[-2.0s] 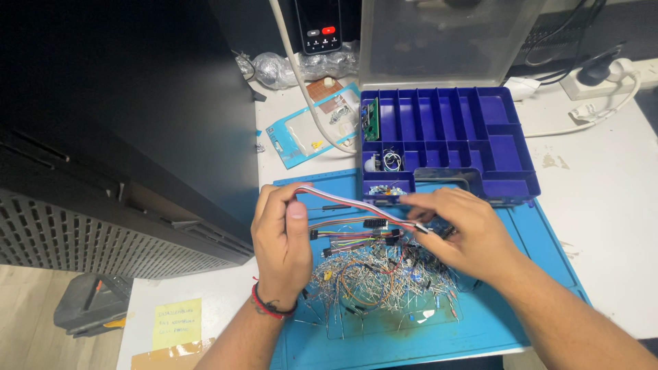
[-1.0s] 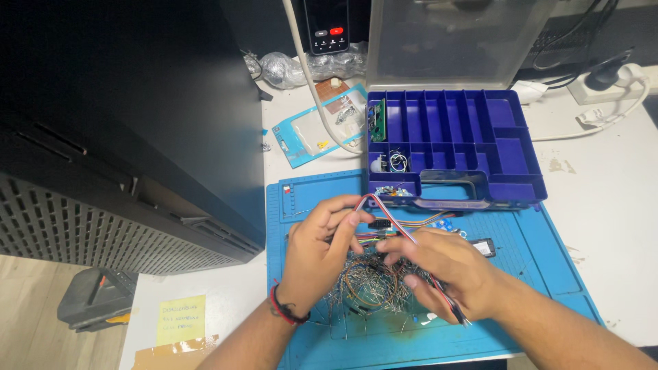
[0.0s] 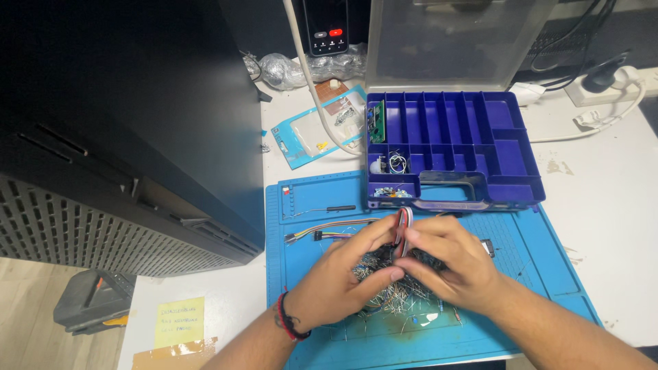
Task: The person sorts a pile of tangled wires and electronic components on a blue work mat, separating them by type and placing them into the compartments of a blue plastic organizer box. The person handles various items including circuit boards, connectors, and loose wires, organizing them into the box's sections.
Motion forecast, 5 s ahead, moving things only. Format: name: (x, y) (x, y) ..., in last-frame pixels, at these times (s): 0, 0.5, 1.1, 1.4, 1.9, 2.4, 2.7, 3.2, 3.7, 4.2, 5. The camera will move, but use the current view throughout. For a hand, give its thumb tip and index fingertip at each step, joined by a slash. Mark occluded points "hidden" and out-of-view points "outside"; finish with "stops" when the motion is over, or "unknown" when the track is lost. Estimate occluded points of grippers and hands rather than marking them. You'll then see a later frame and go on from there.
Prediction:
red, white and purple ribbon jumper cable: (403, 228) (410, 221) (400, 245) (399, 254) (396, 254) (398, 248) (394, 249) (389, 236) (376, 232) (381, 241) (382, 249)
left hand: (400, 273)/(403, 213) (400, 267)/(407, 256) (394, 264)/(406, 258) (395, 262)/(403, 262) (401, 266)/(393, 265) (394, 258)/(398, 236) (393, 255)/(398, 245) (382, 242)/(382, 228) (382, 239)/(379, 229) (386, 243)/(387, 240) (388, 249)/(387, 249)
right hand: (401, 261)/(410, 233) (401, 263)/(419, 215) (389, 269)/(386, 224) (390, 267)/(386, 244) (393, 266)/(385, 255) (391, 255)/(390, 247) (389, 262)/(385, 250) (393, 254)/(397, 226) (402, 246)/(388, 230) (390, 255)/(398, 248) (400, 270)/(401, 268)

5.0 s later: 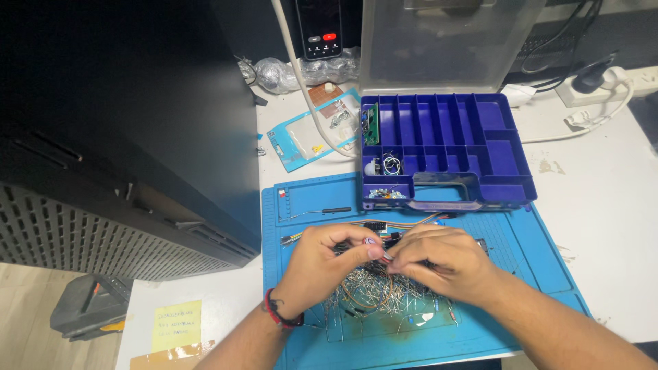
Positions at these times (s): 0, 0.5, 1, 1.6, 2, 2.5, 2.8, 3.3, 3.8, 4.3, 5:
red, white and purple ribbon jumper cable: (376, 250) (379, 263) (375, 250) (410, 124) (403, 126) stops
left hand: (382, 250)/(381, 250) (382, 264)/(389, 249) (377, 252)/(380, 236) (341, 212)/(347, 205) (346, 215)/(349, 208) (343, 214)/(346, 209) (343, 214)/(346, 208) (340, 212)/(344, 206) (336, 211)/(340, 205) stops
right hand: (394, 269)/(395, 268) (403, 296)/(380, 289) (393, 281)/(377, 275) (411, 127)/(409, 117) (410, 126)/(409, 117) (424, 120)/(415, 115) (424, 132)/(410, 133) (427, 133)/(412, 132) (433, 121)/(423, 109) (363, 265)/(364, 261) (355, 293)/(349, 276)

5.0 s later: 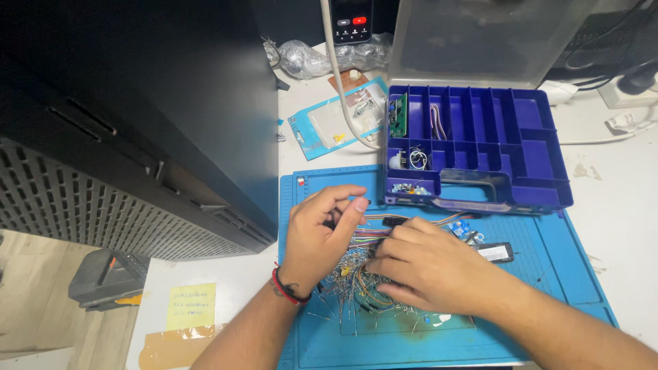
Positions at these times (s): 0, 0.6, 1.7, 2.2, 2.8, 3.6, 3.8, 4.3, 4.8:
thin tangled wire with yellow connectors: (350, 271) (376, 266) (390, 229) (385, 230) (395, 220) stops
left hand: (361, 203)/(366, 195) (375, 218)/(380, 209) (390, 225)/(391, 227) (388, 225)/(394, 216) (384, 225)/(383, 211) (390, 226)/(396, 223) (384, 223)/(395, 220) (395, 232)/(403, 212) (386, 218)/(395, 221)
right hand: (375, 290)/(370, 271) (389, 254)/(394, 258) (395, 241)/(396, 229) (388, 246)/(394, 224) (409, 226)/(412, 225) (410, 216)/(401, 205) (410, 222)/(405, 214) (404, 222)/(399, 212) (410, 219)/(401, 211)

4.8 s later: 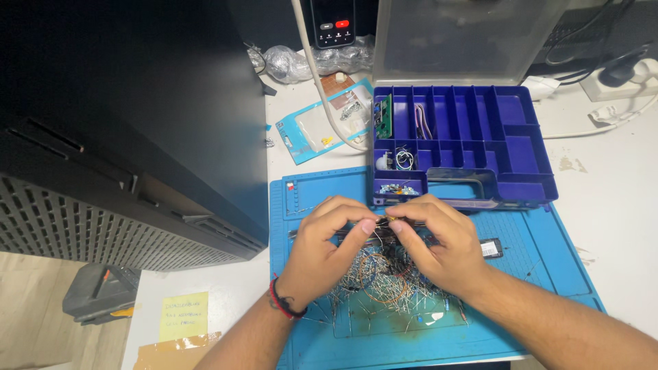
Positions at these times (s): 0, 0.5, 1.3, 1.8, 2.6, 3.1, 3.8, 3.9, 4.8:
left hand: (370, 220)/(379, 223) (376, 229)/(387, 225) (380, 232)/(384, 226) (378, 232)/(384, 229) (376, 231)/(384, 225) (378, 232)/(389, 220) (369, 221)/(388, 219) (371, 222)/(389, 223) (377, 232)/(382, 247)
right hand: (395, 219)/(386, 212) (399, 215)/(390, 205) (392, 223)/(386, 218) (398, 216)/(391, 212) (393, 221)/(389, 208) (400, 216)/(391, 205) (384, 232)/(380, 203) (387, 226)/(383, 207) (383, 238)/(382, 210)

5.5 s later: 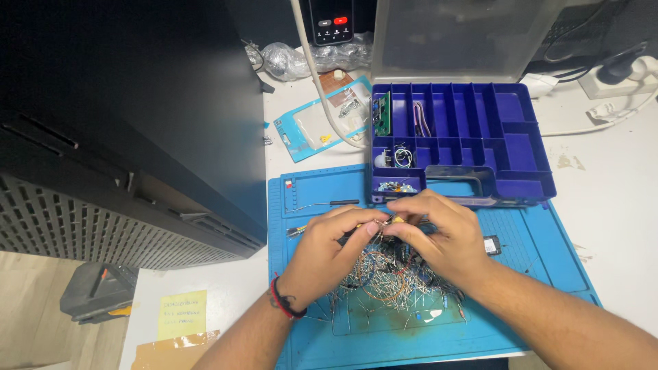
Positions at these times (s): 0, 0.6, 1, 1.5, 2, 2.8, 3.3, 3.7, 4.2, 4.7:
left hand: (371, 223)/(389, 213) (370, 221)/(383, 216) (373, 232)/(386, 238) (393, 252)/(386, 205) (377, 228)/(383, 211) (369, 217)/(375, 195) (375, 225)/(381, 206) (377, 228)/(382, 219) (371, 229)/(386, 217) (372, 231)/(377, 233)
right hand: (389, 222)/(390, 205) (391, 218)/(384, 210) (388, 220)/(378, 213) (390, 218)/(389, 214) (391, 212)/(375, 204) (394, 216)/(388, 221) (390, 219)/(386, 218) (386, 225)/(389, 228) (390, 221)/(392, 229) (384, 225)/(377, 211)

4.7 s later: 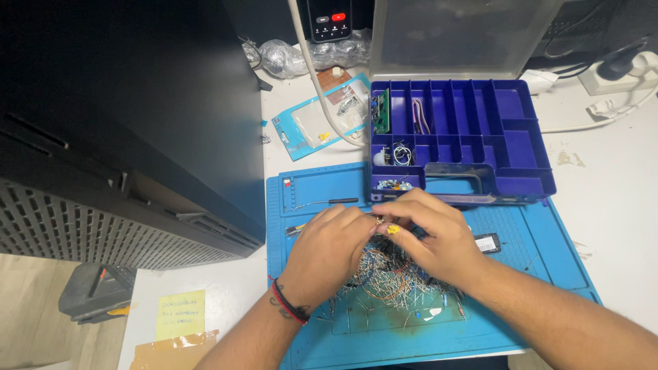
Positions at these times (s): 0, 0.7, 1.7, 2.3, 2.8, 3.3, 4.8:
left hand: (370, 230)/(375, 232) (374, 232)/(384, 235) (368, 228)/(385, 218) (383, 233)/(401, 225) (383, 235)/(397, 224) (376, 235)/(394, 230) (382, 239)/(382, 248)
right hand: (382, 223)/(375, 209) (385, 222)/(383, 225) (379, 223)/(374, 208) (398, 220)/(393, 223) (389, 235)/(393, 226) (388, 230)/(396, 231) (390, 230)/(385, 226)

